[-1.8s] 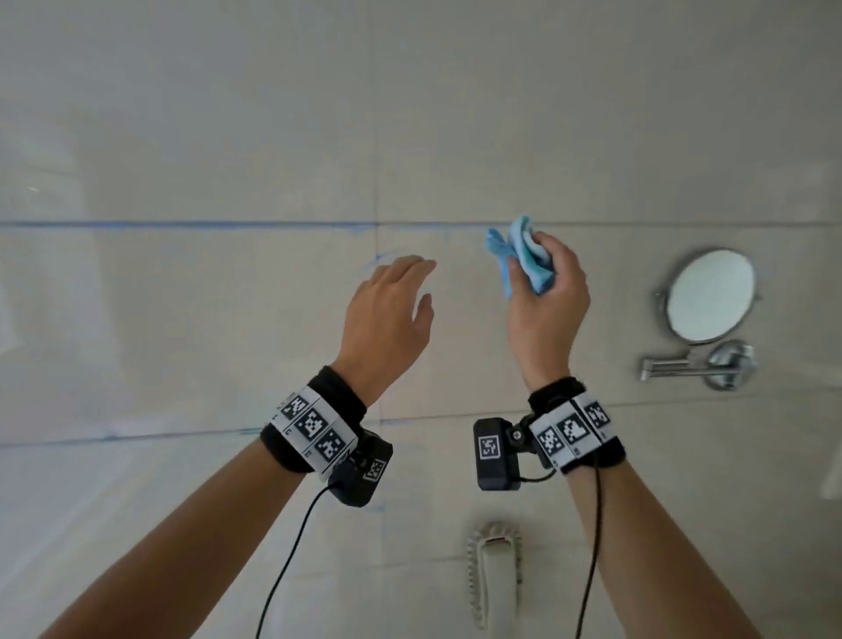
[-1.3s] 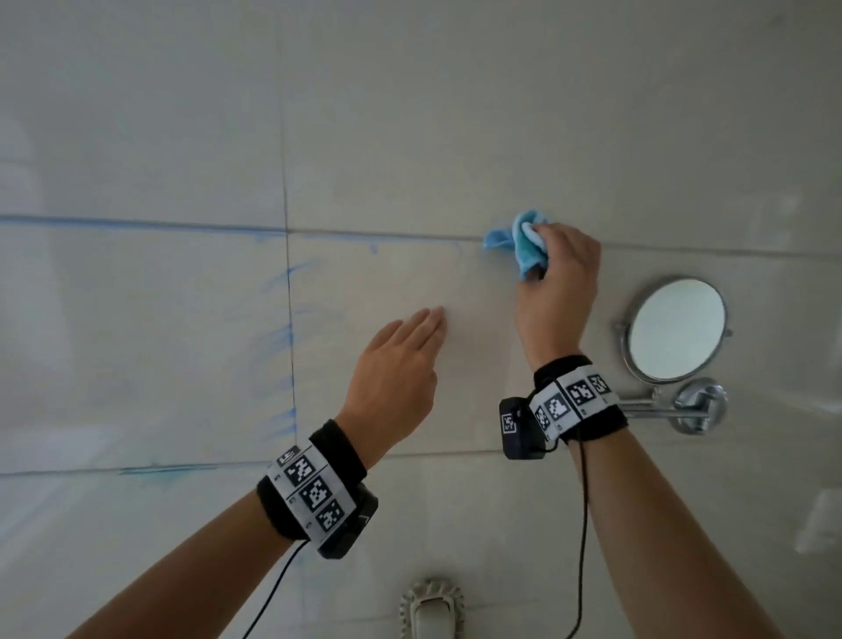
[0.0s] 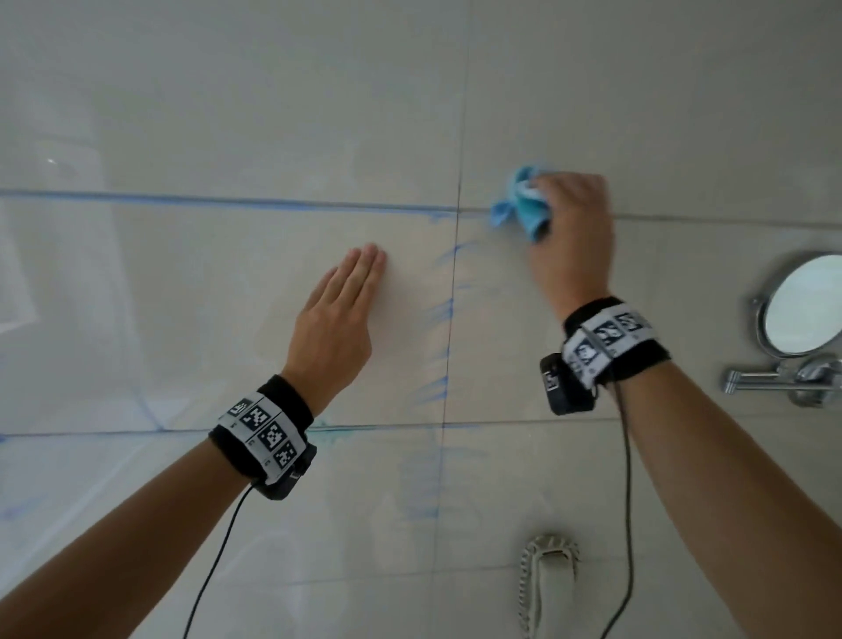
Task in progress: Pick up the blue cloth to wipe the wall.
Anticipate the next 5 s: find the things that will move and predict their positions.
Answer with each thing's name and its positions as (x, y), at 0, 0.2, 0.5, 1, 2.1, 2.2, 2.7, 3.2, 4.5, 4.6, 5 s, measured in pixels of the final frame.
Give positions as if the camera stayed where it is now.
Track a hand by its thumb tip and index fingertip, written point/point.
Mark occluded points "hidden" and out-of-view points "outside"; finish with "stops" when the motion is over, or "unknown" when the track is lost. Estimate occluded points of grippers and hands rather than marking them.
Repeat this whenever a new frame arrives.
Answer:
blue cloth: (524, 203) (528, 201) (463, 237) (445, 224) (452, 291) (449, 329) (590, 212) (607, 234) (632, 236) (628, 232) (524, 236)
left hand: (347, 310)/(371, 254) (349, 314)/(372, 255) (351, 312)/(372, 256) (345, 316)/(374, 258) (352, 319)/(376, 264) (355, 317)/(377, 265) (371, 306)/(384, 273) (378, 308)/(391, 276) (388, 300)/(403, 263) (387, 299)/(402, 263) (378, 301)/(407, 262)
right hand: (537, 215)/(529, 192) (535, 222)/(532, 195) (473, 250)/(465, 228) (466, 242)/(454, 214) (464, 301)/(459, 276) (460, 341)/(454, 316) (590, 245)/(601, 205) (619, 262)/(619, 220) (649, 261)/(640, 222) (641, 257)/(637, 220) (542, 258)/(537, 220)

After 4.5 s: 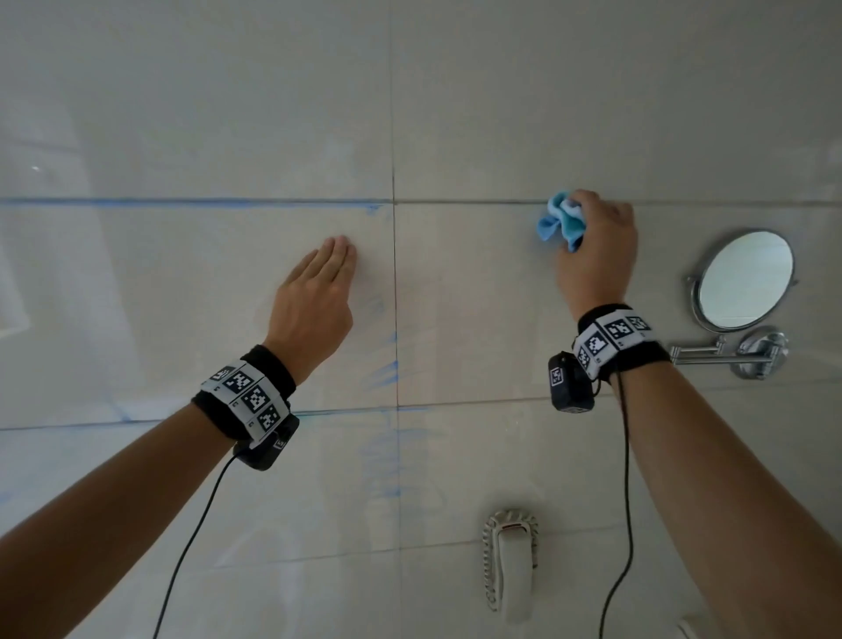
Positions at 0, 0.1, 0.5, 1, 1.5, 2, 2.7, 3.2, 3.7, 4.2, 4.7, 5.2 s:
blue cloth: (563, 220) (558, 217) (457, 224) (389, 253) (407, 280) (386, 368) (363, 347) (370, 269) (342, 431) (398, 305) (383, 410) (388, 275)
left hand: (329, 289)/(346, 254) (328, 288)/(345, 254) (321, 291)/(349, 253) (298, 313)/(334, 252) (288, 323)/(330, 269) (294, 325)/(330, 272) (285, 379)/(318, 272) (290, 384)/(296, 260) (289, 384)/(295, 266) (299, 388)/(298, 269) (304, 390)/(300, 270) (306, 388)/(299, 270)
right hand: (579, 243)/(569, 206) (571, 240)/(566, 205) (476, 244)/(467, 208) (402, 274)/(391, 241) (420, 292)/(405, 268) (397, 390)/(383, 361) (373, 349)/(363, 328) (383, 278)/(374, 249) (357, 432)/(334, 420) (405, 304)/(405, 286) (388, 415)/(383, 398) (393, 283)/(392, 256)

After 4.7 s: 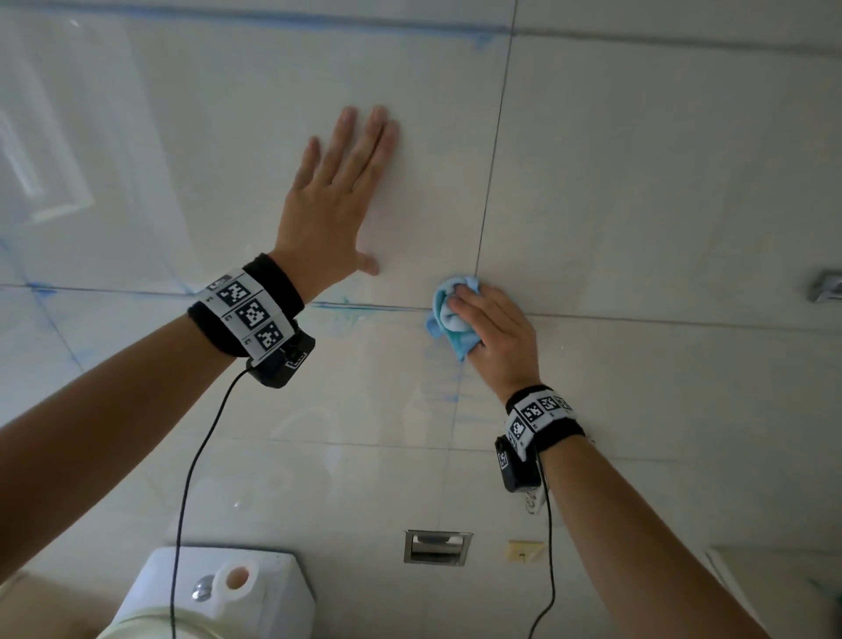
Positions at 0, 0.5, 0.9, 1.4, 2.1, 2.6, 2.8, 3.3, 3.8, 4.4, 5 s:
blue cloth: (454, 314) (488, 144) (432, 331) (514, 254) (497, 352) (514, 342) (499, 342) (411, 338) (489, 341) (479, 352) (424, 368)
left hand: (373, 281)/(379, 128) (374, 279)/(379, 128) (375, 285)/(376, 136) (384, 286)/(379, 137) (401, 297)/(398, 172) (423, 283)/(402, 182) (424, 283)/(401, 184) (425, 282)/(398, 187) (420, 283)/(401, 189) (425, 287)/(404, 203) (423, 288)/(406, 203)
right hand: (459, 319)/(456, 300) (493, 156)/(497, 117) (434, 333)/(432, 314) (523, 261)/(525, 235) (507, 365)/(507, 334) (522, 346)/(528, 327) (505, 347)/(517, 327) (413, 346)/(418, 318) (490, 345)/(503, 322) (478, 351)/(492, 338) (429, 370)/(435, 354)

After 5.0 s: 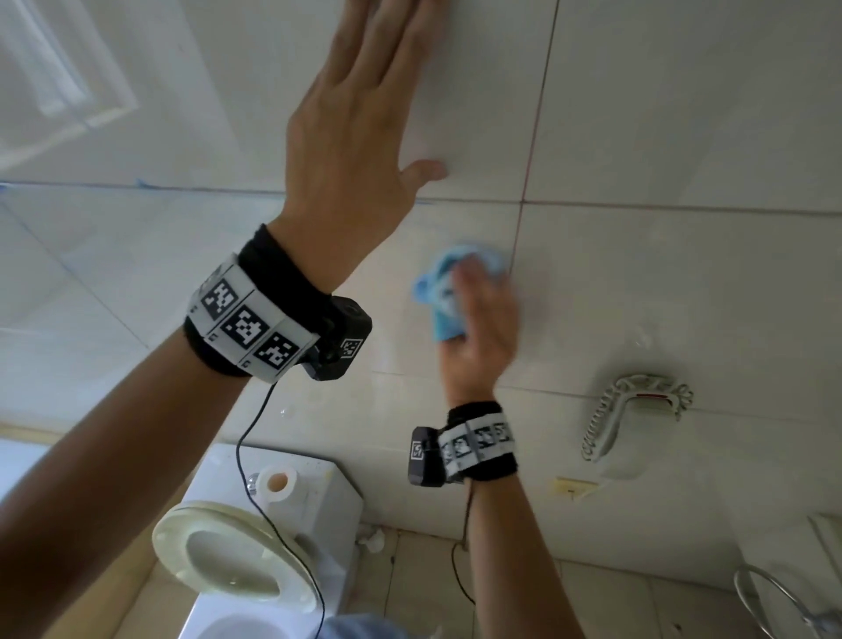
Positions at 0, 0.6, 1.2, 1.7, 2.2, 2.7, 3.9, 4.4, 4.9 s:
blue cloth: (451, 289) (510, 316) (540, 353) (555, 341) (581, 339) (551, 350) (403, 235) (330, 242) (340, 220)
left hand: (445, 162)/outside (447, 164)/(408, 49) (454, 155)/(405, 113) (456, 326)/(449, 239) (410, 339)/(331, 253) (403, 344)/(330, 260) (289, 270)/(166, 240) (288, 279)/(168, 242) (245, 281)/(143, 231)
right hand: (458, 291)/(468, 268) (502, 315)/(532, 299) (533, 348)/(563, 340) (551, 338)/(575, 330) (575, 335)/(604, 327) (545, 351)/(573, 340) (395, 233)/(421, 213) (325, 238)/(345, 218) (336, 208)/(362, 198)

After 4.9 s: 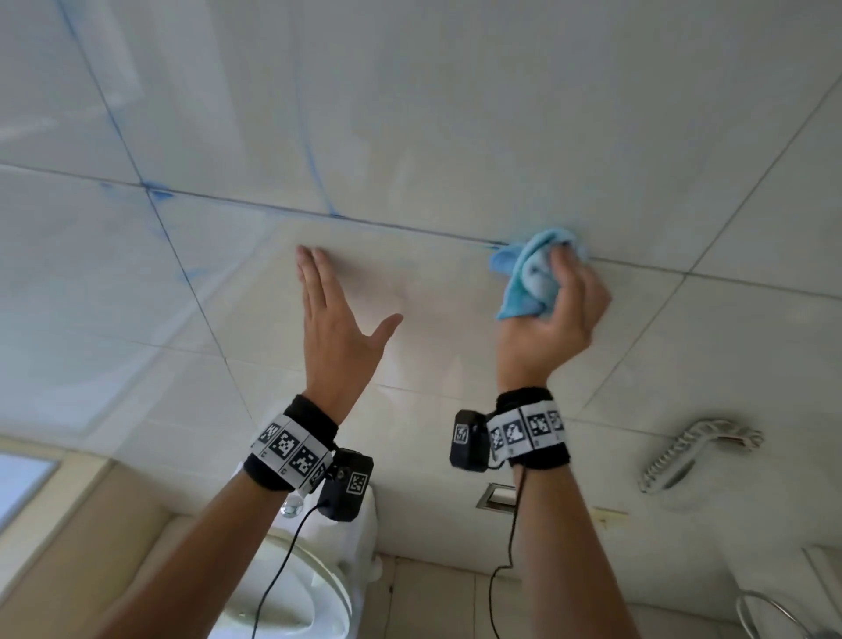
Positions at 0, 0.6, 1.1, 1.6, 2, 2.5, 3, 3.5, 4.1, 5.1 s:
blue cloth: (533, 271) (496, 283) (543, 290) (693, 309) (522, 288) (515, 286) (394, 265) (198, 88) outside outside
left hand: (397, 311)/(310, 255) (402, 318)/(316, 256) (419, 323)/(347, 263) (464, 330)/(394, 268) (403, 347)/(376, 267) (357, 336)/(325, 269) (226, 341)/(179, 274) (85, 216)/outside outside outside
right hand: (539, 262)/(555, 254) (499, 284)/(512, 260) (547, 291)/(561, 266) (707, 312)/(719, 291) (531, 282)/(532, 262) (529, 297)/(535, 260) (407, 284)/(403, 235) (229, 107)/(197, 21) outside outside

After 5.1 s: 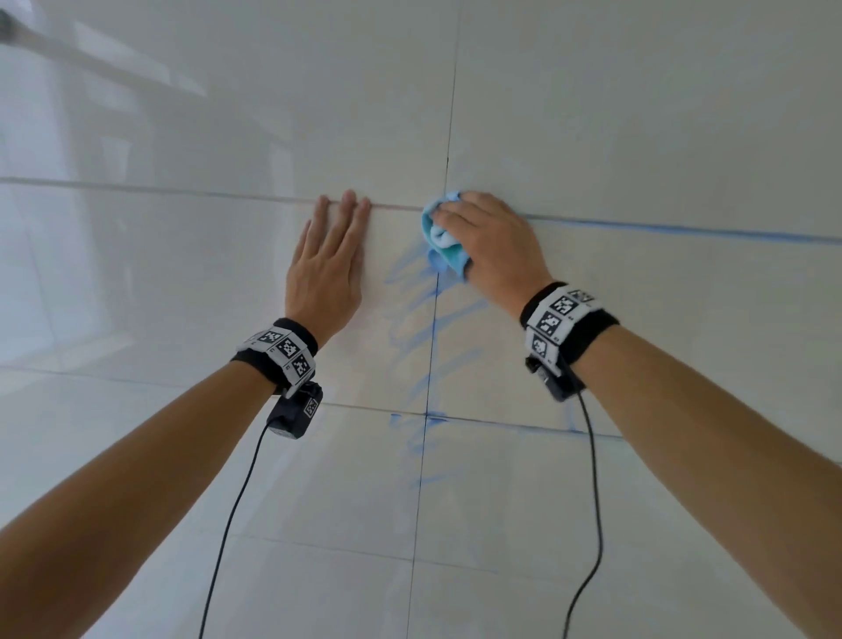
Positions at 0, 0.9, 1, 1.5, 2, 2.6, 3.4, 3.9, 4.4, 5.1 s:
blue cloth: (443, 235) (434, 229) (430, 227) (406, 278) (409, 271) (389, 302) (479, 178) (466, 220) (468, 287) (418, 272)
left hand: (354, 247)/(356, 201) (354, 348)/(352, 223) (355, 348)/(352, 223) (358, 351)/(346, 228) (361, 358)/(340, 241) (363, 360)/(341, 245) (362, 364)/(343, 246) (360, 370)/(345, 251) (356, 377)/(344, 257) (357, 383)/(342, 264)
right hand: (457, 246)/(440, 220) (437, 246)/(431, 222) (434, 239)/(430, 208) (412, 284)/(405, 258) (410, 278)/(405, 259) (398, 310)/(384, 290) (471, 183)/(478, 158) (469, 231)/(465, 204) (474, 298)/(462, 270) (417, 281)/(416, 252)

